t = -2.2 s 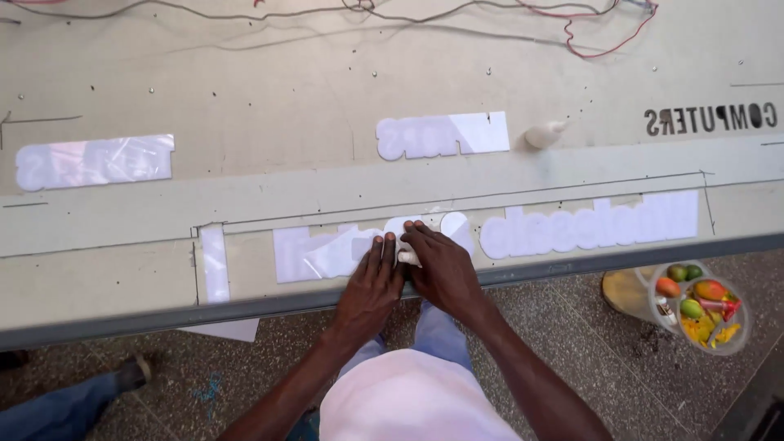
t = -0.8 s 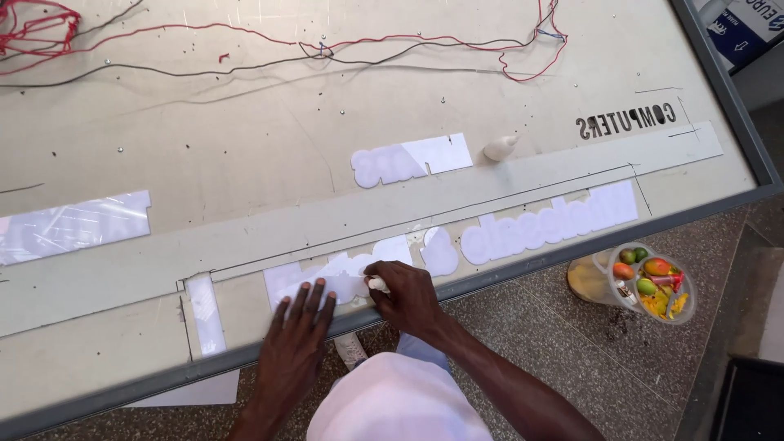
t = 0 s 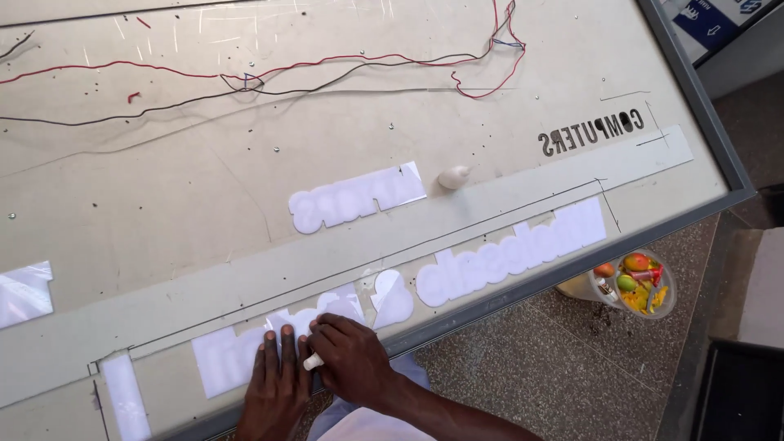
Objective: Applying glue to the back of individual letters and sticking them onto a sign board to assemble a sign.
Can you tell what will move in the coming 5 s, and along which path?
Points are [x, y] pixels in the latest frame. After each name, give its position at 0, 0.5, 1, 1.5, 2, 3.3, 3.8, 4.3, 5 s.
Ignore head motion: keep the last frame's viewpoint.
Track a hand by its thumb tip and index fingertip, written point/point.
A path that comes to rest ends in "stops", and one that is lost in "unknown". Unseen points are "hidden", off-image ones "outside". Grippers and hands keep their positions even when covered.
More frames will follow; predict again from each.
slim white glue bottle: [314, 361] [475, 253] [462, 182] [463, 183] [463, 187] [55, 342] [86, 336] [90, 387] outside
round translucent glue bottle: [453, 178] [453, 178] [453, 176] [454, 181] [451, 186] [19, 361] [42, 349] [52, 415] outside
left hand: [311, 374]/[304, 342] [400, 312]/[380, 279] [426, 215]/[417, 193] [412, 174]/[388, 152] [406, 252]/[388, 228] outside outside [41, 420]/[41, 398] outside
right hand: [315, 349]/[314, 348] [454, 241]/[455, 242] [445, 183]/[450, 169] [449, 186]/[450, 174] [445, 196]/[449, 191] outside/[25, 325] [30, 364]/[42, 321] [52, 434]/[83, 410] outside

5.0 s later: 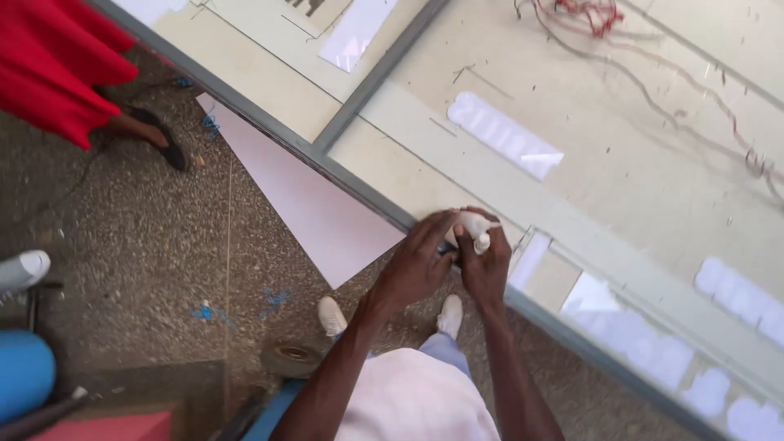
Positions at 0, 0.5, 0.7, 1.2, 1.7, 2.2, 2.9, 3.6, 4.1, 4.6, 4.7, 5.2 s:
slim white glue bottle: [481, 243] [448, 217] [420, 189] [380, 157] [333, 116] [304, 86] [333, 63] hidden hidden [268, 53] [276, 63] [267, 74]
round translucent glue bottle: [472, 227] [434, 201] [404, 175] [378, 131] [343, 93] [312, 63] [334, 47] [307, 38] [370, 31] stops
long white acrylic strip: [358, 29] [358, 29] [358, 29] [358, 29] [358, 29] [358, 29] [349, 14] outside outside outside outside outside
left hand: [454, 263]/[459, 223] [383, 244]/[398, 217] [358, 199]/[373, 178] [332, 119]/[349, 111] [251, 38]/[272, 36] [294, 30]/[323, 21] [329, 44]/[363, 46] [275, 4]/outside outside outside outside outside
right hand: [460, 230]/[471, 215] [417, 197]/[435, 190] [392, 175]/[407, 166] [366, 128]/[385, 130] [344, 87]/[358, 97] [311, 57]/[329, 60] [328, 41]/[346, 55] [301, 31]/[316, 40] [358, 35]/[390, 33] [277, 8]/[289, 14] [287, 18]/[299, 22] [299, 39]/[304, 41]

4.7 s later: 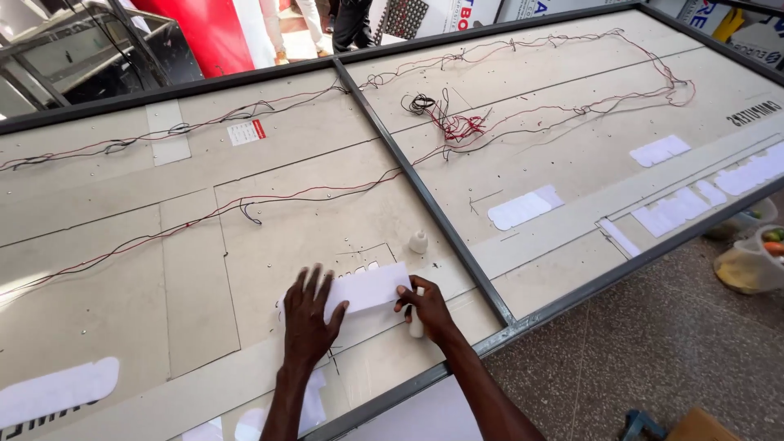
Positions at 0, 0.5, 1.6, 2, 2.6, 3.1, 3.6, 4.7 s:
slim white glue bottle: [416, 317] [427, 329] [427, 314] [421, 323] [426, 318] [404, 276] hidden [395, 233]
long white acrylic strip: [347, 294] [369, 282] [389, 249] [364, 268] [374, 263] [316, 268] [318, 262] [307, 266]
left hand: [347, 299]/[331, 269] [361, 308]/[351, 273] [295, 282]/[283, 258] [299, 282]/[296, 266] [294, 308]/[297, 291] [252, 280]/[242, 275] [257, 287]/[249, 276] [248, 298]/[244, 289]
right hand: [396, 287]/[392, 283] [421, 286]/[417, 285] [432, 274]/[430, 273] [418, 280]/[415, 277] [425, 276]/[424, 273] [379, 263]/[384, 252] [382, 253]/[386, 240] [373, 257]/[368, 247]

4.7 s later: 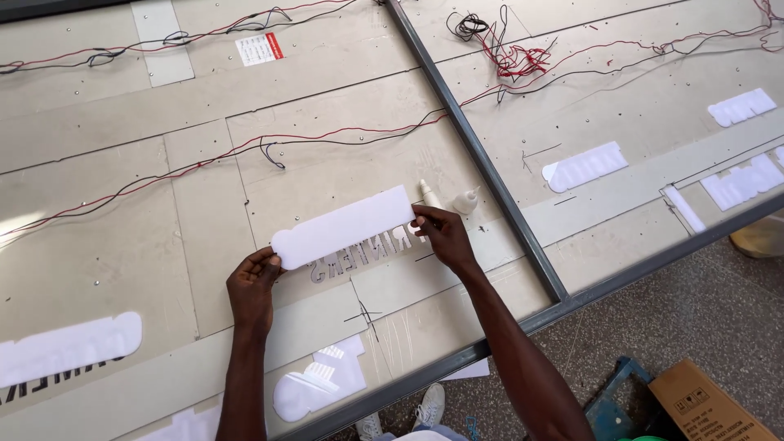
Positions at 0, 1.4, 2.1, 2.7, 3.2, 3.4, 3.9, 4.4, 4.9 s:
long white acrylic strip: [343, 227] [364, 246] [364, 250] [366, 248] [365, 250] [365, 249] [365, 245] [366, 248] [358, 231]
left hand: [279, 259]/[273, 248] [317, 288]/[301, 267] [314, 289]/[301, 261] [315, 288]/[303, 259] [317, 287]/[302, 262] [317, 285]/[301, 261] [309, 276]/[301, 257] [321, 289]/[302, 260] [320, 280]/[299, 251]
right hand: [416, 218]/[410, 206] [432, 229]/[425, 217] [432, 241]/[428, 240] [433, 241]/[430, 240] [435, 241]/[431, 240] [435, 241]/[430, 240] [435, 242]/[429, 238] [436, 238]/[429, 236] [418, 208]/[417, 202]

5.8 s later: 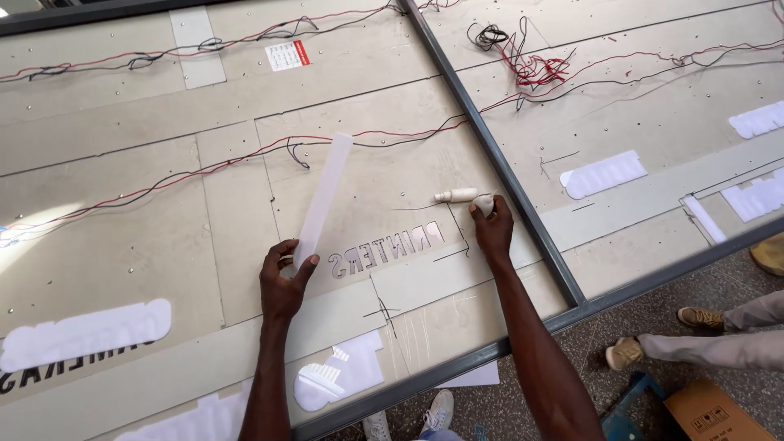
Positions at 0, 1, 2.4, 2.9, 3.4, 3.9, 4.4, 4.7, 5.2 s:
round translucent glue bottle: [483, 205] [370, 229] [364, 220] [372, 210] [359, 228] [354, 221] [361, 217] stops
long white acrylic strip: [322, 202] [285, 202] [290, 187] [285, 182] [287, 183] [273, 185] stops
left hand: [317, 255]/[296, 243] [266, 250]/[245, 238] [254, 228]/[236, 216] [249, 228]/[231, 216] [253, 228]/[235, 216] [258, 225]/[233, 211] [331, 259]/[336, 262] stops
right hand: [472, 206]/[483, 199] [362, 232]/[366, 224] [353, 218]/[367, 220] [361, 205]/[368, 201] [344, 229]/[352, 219] [342, 223]/[357, 214] [347, 221]/[365, 216] stops

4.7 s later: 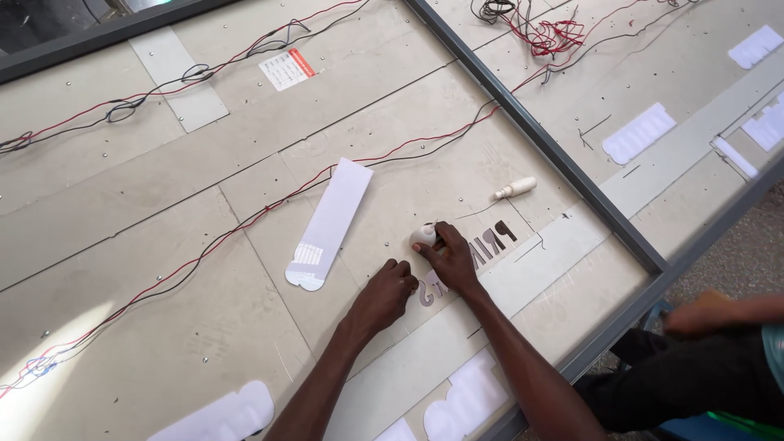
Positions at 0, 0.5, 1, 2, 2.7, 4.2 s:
round translucent glue bottle: [424, 236] [425, 235] [425, 233] [426, 232] [447, 217] [450, 218]
left hand: [411, 290]/[410, 292] [414, 292]/[411, 288] [404, 278]/[408, 281] [419, 278]/[415, 280] [430, 287]/[429, 284] [423, 285]/[430, 286]
right hand: [414, 244]/[428, 235] [415, 244]/[430, 238] [414, 242]/[430, 235] [418, 240]/[428, 230] [437, 221]/[443, 211] [438, 225]/[449, 226]

